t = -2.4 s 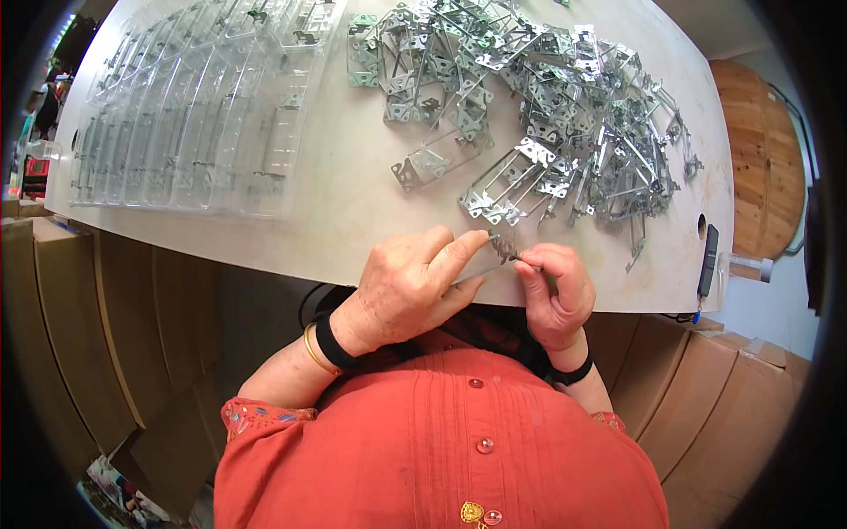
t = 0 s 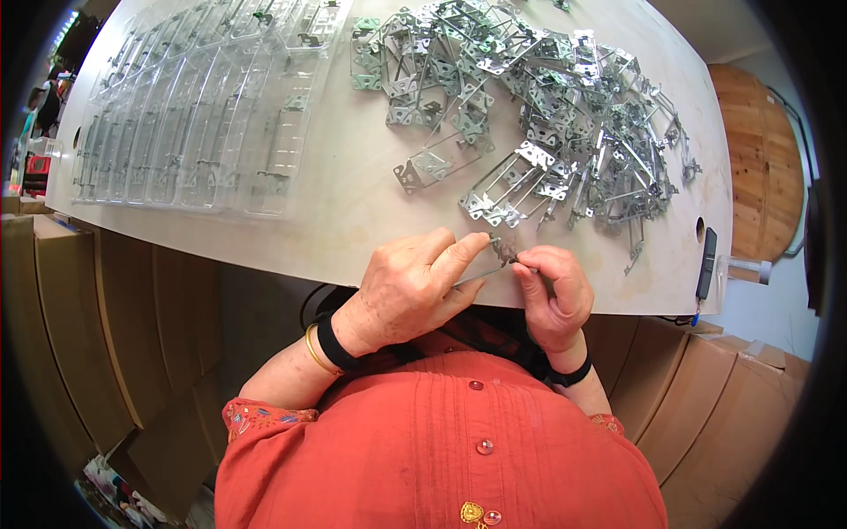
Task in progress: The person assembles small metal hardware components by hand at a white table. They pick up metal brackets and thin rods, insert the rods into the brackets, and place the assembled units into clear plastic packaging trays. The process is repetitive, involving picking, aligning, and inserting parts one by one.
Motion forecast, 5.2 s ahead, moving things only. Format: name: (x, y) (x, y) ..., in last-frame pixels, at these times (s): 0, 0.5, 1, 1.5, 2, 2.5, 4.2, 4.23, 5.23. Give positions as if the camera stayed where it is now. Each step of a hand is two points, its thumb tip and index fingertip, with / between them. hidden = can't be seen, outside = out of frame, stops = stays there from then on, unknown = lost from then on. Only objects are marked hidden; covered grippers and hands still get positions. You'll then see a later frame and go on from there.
metal bracket with two thin rods: hidden (478, 263) (480, 262) (481, 261) (487, 263) hidden (393, 240) (395, 240) (431, 245)
small thin metal pin tool: (515, 261) (517, 262) (516, 261) (525, 260) (533, 256) (530, 245) (518, 252) stops
right hand: (512, 264)/(528, 261) (511, 266)/(529, 259) (511, 265)/(529, 259) (524, 263)/(538, 259) (530, 258)/(541, 253) (542, 247)/(542, 247) (528, 250)/(531, 248) stops

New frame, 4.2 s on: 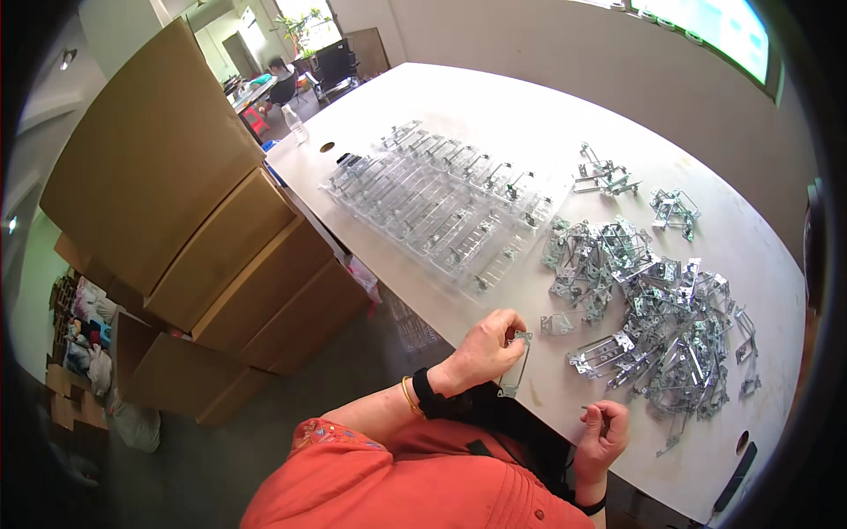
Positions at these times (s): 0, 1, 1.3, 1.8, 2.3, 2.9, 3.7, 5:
metal bracket with two thin rods: (516, 362) (535, 377) (541, 378) (543, 376) (544, 379) (543, 371) (540, 380) (545, 385)
small thin metal pin tool: (586, 407) (588, 412) (597, 413) (596, 408) (592, 407) (586, 401) (576, 393) (581, 398)
left hand: (522, 340)/(522, 330) (523, 363)/(540, 350) (528, 371)/(544, 348) (530, 378)/(540, 354) (530, 383)/(540, 358) (530, 378)/(544, 351) (517, 385)/(538, 360) (529, 390)/(545, 365)
right hand: (593, 409)/(596, 410) (595, 411)/(596, 414) (604, 413)/(604, 415) (605, 408)/(606, 409) (601, 407)/(603, 409) (602, 405)/(604, 404) (576, 398)/(584, 394) (590, 400)/(590, 399)

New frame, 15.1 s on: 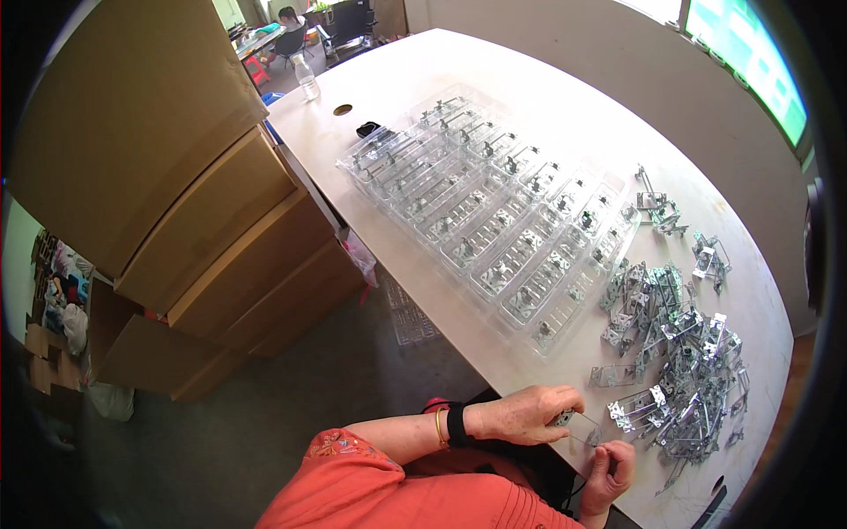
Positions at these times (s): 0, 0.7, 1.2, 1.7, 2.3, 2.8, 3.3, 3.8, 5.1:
metal bracket with two thin rods: hidden (579, 428) (579, 427) (578, 427) (578, 428) (579, 428) (565, 415) (562, 409) (566, 402)

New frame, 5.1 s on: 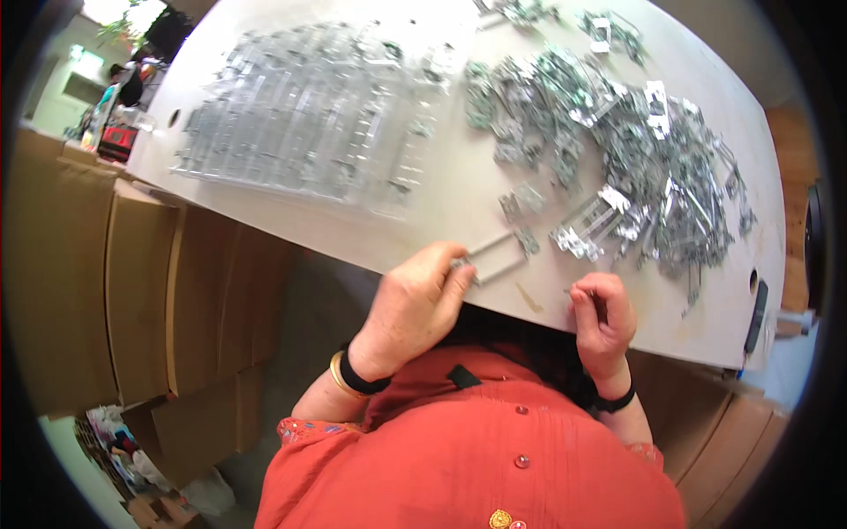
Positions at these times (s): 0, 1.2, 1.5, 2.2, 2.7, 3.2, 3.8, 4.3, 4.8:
metal bracket with two thin rods: (496, 257) (427, 198) (283, 112) (241, 35) (252, 46) (262, 45) (260, 47) hidden hidden
left hand: (469, 267)/(465, 253) (414, 232)/(402, 223) (270, 113)/(263, 115) (230, 46)/(235, 52) (246, 52)/(249, 60) (255, 57)/(255, 61) (256, 55)/(255, 59) (258, 18)/(252, 17) (123, 119)/(133, 102)
right hand: (576, 293)/(582, 289) (581, 277)/(585, 275) (580, 277)/(585, 276) (580, 284)/(587, 284) (576, 291)/(584, 290) (576, 292)/(584, 292) (578, 292)/(585, 292) (584, 287)/(589, 289) (599, 271)/(603, 266)

